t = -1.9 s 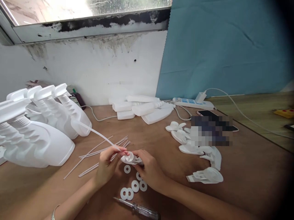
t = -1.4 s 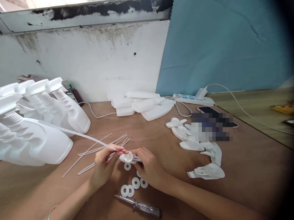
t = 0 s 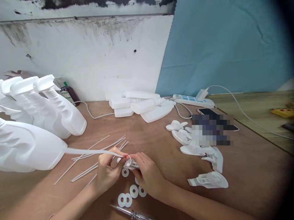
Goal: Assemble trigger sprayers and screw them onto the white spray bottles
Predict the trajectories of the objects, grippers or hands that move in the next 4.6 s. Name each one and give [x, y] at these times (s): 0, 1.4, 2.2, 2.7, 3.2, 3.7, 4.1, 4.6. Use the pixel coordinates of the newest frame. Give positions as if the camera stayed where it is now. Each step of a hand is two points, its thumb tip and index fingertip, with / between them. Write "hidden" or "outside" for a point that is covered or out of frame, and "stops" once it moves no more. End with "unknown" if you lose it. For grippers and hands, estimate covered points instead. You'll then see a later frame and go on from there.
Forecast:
white trigger sprayer head: [130, 163] [126, 159] [115, 157] [113, 155] [113, 154] [112, 154] [105, 151] [99, 153]
thin white dip tube: [94, 152] [128, 129] [153, 141] [147, 127] [144, 126] [144, 126] [140, 123] [136, 128]
white plastic spray bottle: [144, 106] [144, 106] [140, 105] [225, 72] [239, 82] [254, 92] [263, 93] [244, 98]
left hand: [126, 158]/[126, 159] [127, 157]/[122, 153] [117, 150]/[120, 149] [112, 145]/[117, 145] [112, 145]/[116, 145] [112, 145]/[116, 144] [106, 143]/[109, 141] [100, 145]/[102, 143]
right hand: [135, 167]/[128, 162] [141, 166]/[140, 153] [139, 109]/[134, 101] [240, 69]/[286, 41] unknown

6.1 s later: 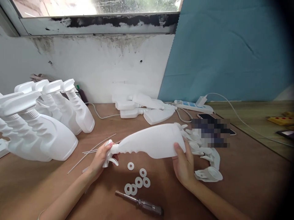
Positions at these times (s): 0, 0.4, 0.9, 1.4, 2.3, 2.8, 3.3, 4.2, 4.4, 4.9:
white plastic spray bottle: [153, 141] [146, 143] stops
left hand: [115, 143]/[116, 148] [115, 147]/[111, 146] [110, 143]/[110, 145] [114, 148]/[111, 145] [113, 145]/[110, 144] [113, 144]/[111, 143] [114, 144]/[112, 145] [114, 145]/[113, 148] [117, 149]/[113, 146] [114, 145]/[113, 147]
right hand: [176, 144]/[176, 135] [166, 144]/[165, 140] [164, 144]/[163, 142] stops

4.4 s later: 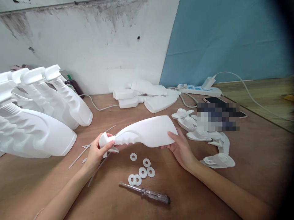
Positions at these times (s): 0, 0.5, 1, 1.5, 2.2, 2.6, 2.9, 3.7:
left hand: [116, 141]/[113, 139] [113, 137]/[112, 140] [116, 142]/[112, 139] [117, 140]/[113, 140] [116, 139]/[114, 140] [119, 143]/[115, 142] [120, 146]/[114, 143] [118, 152]/[117, 143]

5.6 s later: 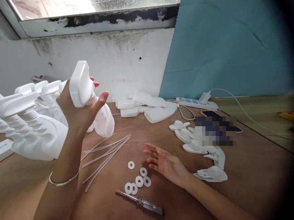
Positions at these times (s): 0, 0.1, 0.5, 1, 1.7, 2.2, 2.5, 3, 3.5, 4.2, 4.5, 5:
white trigger sprayer head: hidden [80, 85] [82, 92] [79, 91] [84, 90] [80, 89] [79, 89] stops
white plastic spray bottle: hidden [98, 119] [98, 121] [94, 119] [93, 119] [91, 118] [90, 118] stops
white trigger sprayer head: [212, 174] [212, 174] [212, 174] [212, 174] [212, 174] [212, 174] [212, 174] [212, 174] [212, 174] [205, 175] [169, 166] [137, 152]
white ring gasket: [131, 165] [131, 165] [131, 165] [131, 165] [131, 165] [131, 165] [131, 165] [131, 165] [131, 165] [130, 165] [132, 164] [130, 152]
right hand: [157, 151]/[148, 145] [157, 151]/[148, 145] [156, 152]/[149, 146] [156, 152]/[149, 148] [156, 153]/[149, 149] [156, 153]/[149, 149] [156, 153]/[149, 149] [156, 154]/[149, 149] [152, 159]/[147, 153] [237, 188]/[208, 167] [177, 172]/[168, 162] [136, 159]/[135, 143]

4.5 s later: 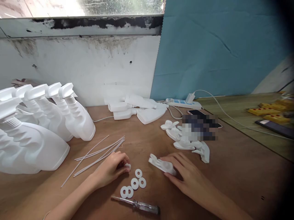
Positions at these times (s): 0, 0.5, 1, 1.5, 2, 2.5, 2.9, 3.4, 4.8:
white trigger sprayer head: [163, 165] [132, 154] [130, 157] [129, 159] stops
white ring gasket: [128, 167] [125, 155] [126, 156] [127, 158] stops
left hand: [130, 169]/[127, 167] [124, 156]/[123, 154] [124, 160]/[126, 158] [127, 159]/[128, 158] [128, 164]/[128, 159] [127, 165]/[129, 161] [128, 166]/[131, 161] [127, 166]/[131, 162] [127, 166]/[128, 164]
right hand: [170, 170]/[162, 161] [131, 161]/[129, 145] [131, 164]/[127, 154] [131, 164]/[127, 153] [132, 166]/[128, 162] [133, 165]/[127, 163] [131, 167]/[126, 162] [131, 167]/[128, 163] [130, 167]/[128, 160]

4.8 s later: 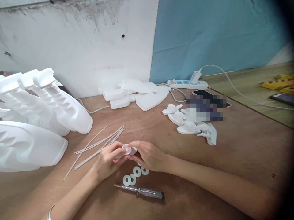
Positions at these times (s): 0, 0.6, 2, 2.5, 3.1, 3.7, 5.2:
white trigger sprayer head: [128, 151] [127, 153] [128, 154] [127, 154] [126, 151] [121, 145] [119, 146]
thin white dip tube: hidden hidden [101, 154] [113, 144] [136, 95] [126, 102] [114, 101]
left hand: [127, 156]/[128, 154] [128, 158]/[128, 152] [126, 158]/[130, 152] [126, 157]/[129, 152] [126, 155]/[128, 149] [123, 148]/[122, 143] [122, 147]/[118, 146]
right hand: [131, 157]/[128, 150] [130, 158]/[128, 149] [123, 133]/[118, 132] [124, 134]/[124, 135] [128, 121]/[131, 122] [122, 137]/[123, 138] [119, 140]/[117, 141]

